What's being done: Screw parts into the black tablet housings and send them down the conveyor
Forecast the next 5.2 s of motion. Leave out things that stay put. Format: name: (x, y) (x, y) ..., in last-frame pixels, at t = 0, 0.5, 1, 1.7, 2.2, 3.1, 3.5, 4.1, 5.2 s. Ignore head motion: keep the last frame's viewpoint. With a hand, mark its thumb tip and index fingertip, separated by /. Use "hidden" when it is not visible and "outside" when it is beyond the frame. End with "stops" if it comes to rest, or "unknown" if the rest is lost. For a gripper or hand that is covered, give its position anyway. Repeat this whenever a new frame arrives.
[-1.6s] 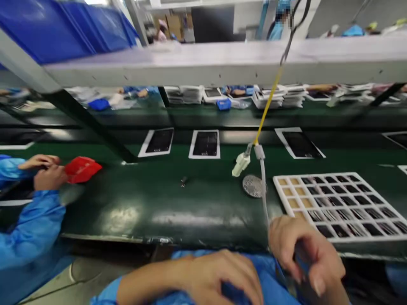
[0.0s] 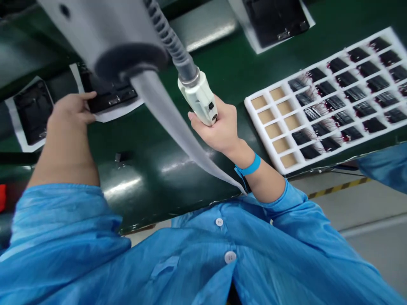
pale green electric screwdriver: (200, 97) (203, 91) (203, 113) (197, 109) (174, 116) (172, 120) (178, 117) (199, 107) (155, 123)
black tablet housing on white sheet: (137, 124) (161, 152) (178, 167) (175, 165) stops
small black wired speaker module: hidden hidden hidden (124, 158) (111, 159) (113, 165) (89, 162) (187, 125) (189, 121)
small black wired speaker module: hidden hidden hidden (123, 161) (111, 162) (112, 168) stops
right hand: (188, 116)/(189, 106) (189, 113)/(195, 109) (195, 123)/(203, 123) (198, 101)/(218, 75) (189, 111)/(204, 92) (187, 114)/(200, 94) (193, 111)/(209, 86) (198, 112)/(209, 87) (188, 115)/(199, 93)

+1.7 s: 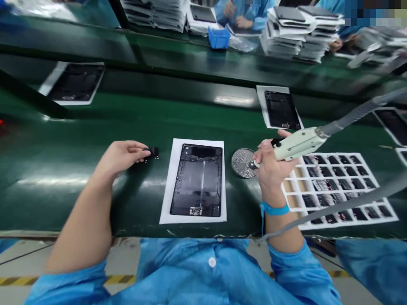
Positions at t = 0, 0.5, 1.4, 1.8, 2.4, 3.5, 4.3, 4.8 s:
pale green electric screwdriver: (296, 145) (265, 142) (259, 143) (275, 144) (285, 144) (264, 141) (233, 118) (233, 118)
small black wired speaker module: (150, 152) (137, 147) (132, 153) (130, 142) (217, 150) (219, 148) hidden hidden
small black wired speaker module: (150, 154) (137, 150) (131, 156) stops
left hand: (156, 155)/(148, 150) (140, 152)/(138, 149) (135, 157)/(132, 155) (137, 139)/(131, 134) (220, 150)/(220, 152) (221, 151)/(222, 147) (221, 145)/(222, 148) (221, 145)/(222, 147)
right hand: (264, 139)/(279, 131) (247, 142)/(259, 135) (243, 143)/(255, 135) (252, 143)/(268, 133) (251, 145)/(267, 134) (247, 145)/(262, 134) (224, 121)/(238, 108) (222, 120)/(236, 110)

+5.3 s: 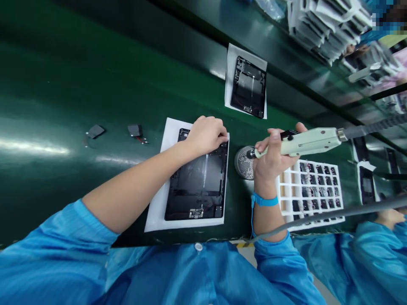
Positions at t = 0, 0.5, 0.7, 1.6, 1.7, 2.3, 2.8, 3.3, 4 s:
pale green electric screwdriver: (307, 142) (296, 142) (296, 142) (270, 118) (267, 119) (265, 124) (276, 157) (280, 163) (266, 163)
black tablet housing on white sheet: (198, 176) (198, 176) (198, 176) (198, 176) (198, 176) (198, 176) (197, 178) (197, 181) (115, 24)
right hand: (277, 131)/(295, 123) (267, 130)/(282, 124) (265, 131)/(280, 127) (240, 110)/(259, 99) (238, 110)/(256, 100) (245, 116)/(246, 116) (267, 153)/(267, 145) (262, 153)/(265, 149) (257, 157)/(257, 150)

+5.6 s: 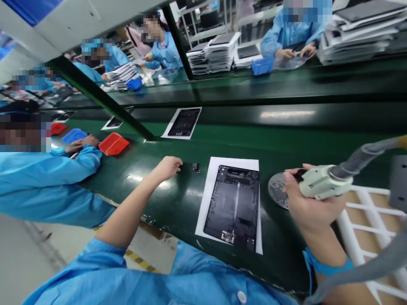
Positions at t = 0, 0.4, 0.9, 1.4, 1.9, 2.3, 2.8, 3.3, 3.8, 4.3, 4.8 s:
pale green electric screwdriver: (323, 183) (320, 181) (323, 180) (338, 181) (318, 174) (314, 173) (291, 147) (284, 147) (331, 165) (315, 170) (305, 146)
small black wired speaker module: (179, 167) (194, 158) (253, 173) hidden hidden hidden hidden hidden hidden hidden hidden
left hand: (179, 170)/(182, 169) (195, 159)/(193, 159) (250, 166)/(250, 173) (255, 171)/(253, 173) (258, 170)/(256, 173) stops
right hand: (283, 175)/(295, 169) (285, 176)/(298, 172) (285, 176)/(301, 167) (293, 170)/(315, 163) (280, 166)/(300, 163) (279, 167)/(298, 163) (261, 145)/(278, 140) (256, 147)/(274, 141) (287, 157)/(312, 152) (279, 160)/(301, 155) (270, 145)/(289, 135)

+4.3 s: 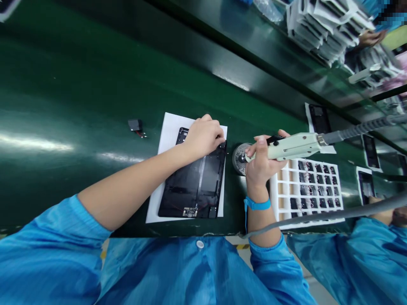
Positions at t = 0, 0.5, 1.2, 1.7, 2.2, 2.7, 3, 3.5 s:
pale green electric screwdriver: (291, 147) (304, 123) (269, 117) (282, 135) (272, 142) (270, 142) (280, 154) (276, 156)
black tablet housing on white sheet: (193, 175) (193, 175) (193, 175) (193, 175) (193, 175) (190, 177) (197, 167) hidden
right hand: (263, 134)/(277, 131) (266, 114)/(284, 107) (239, 113)/(253, 109) (252, 127)/(261, 121) (263, 143)/(275, 130) (263, 145)/(272, 132) (266, 151)/(277, 139) (268, 154)/(280, 144)

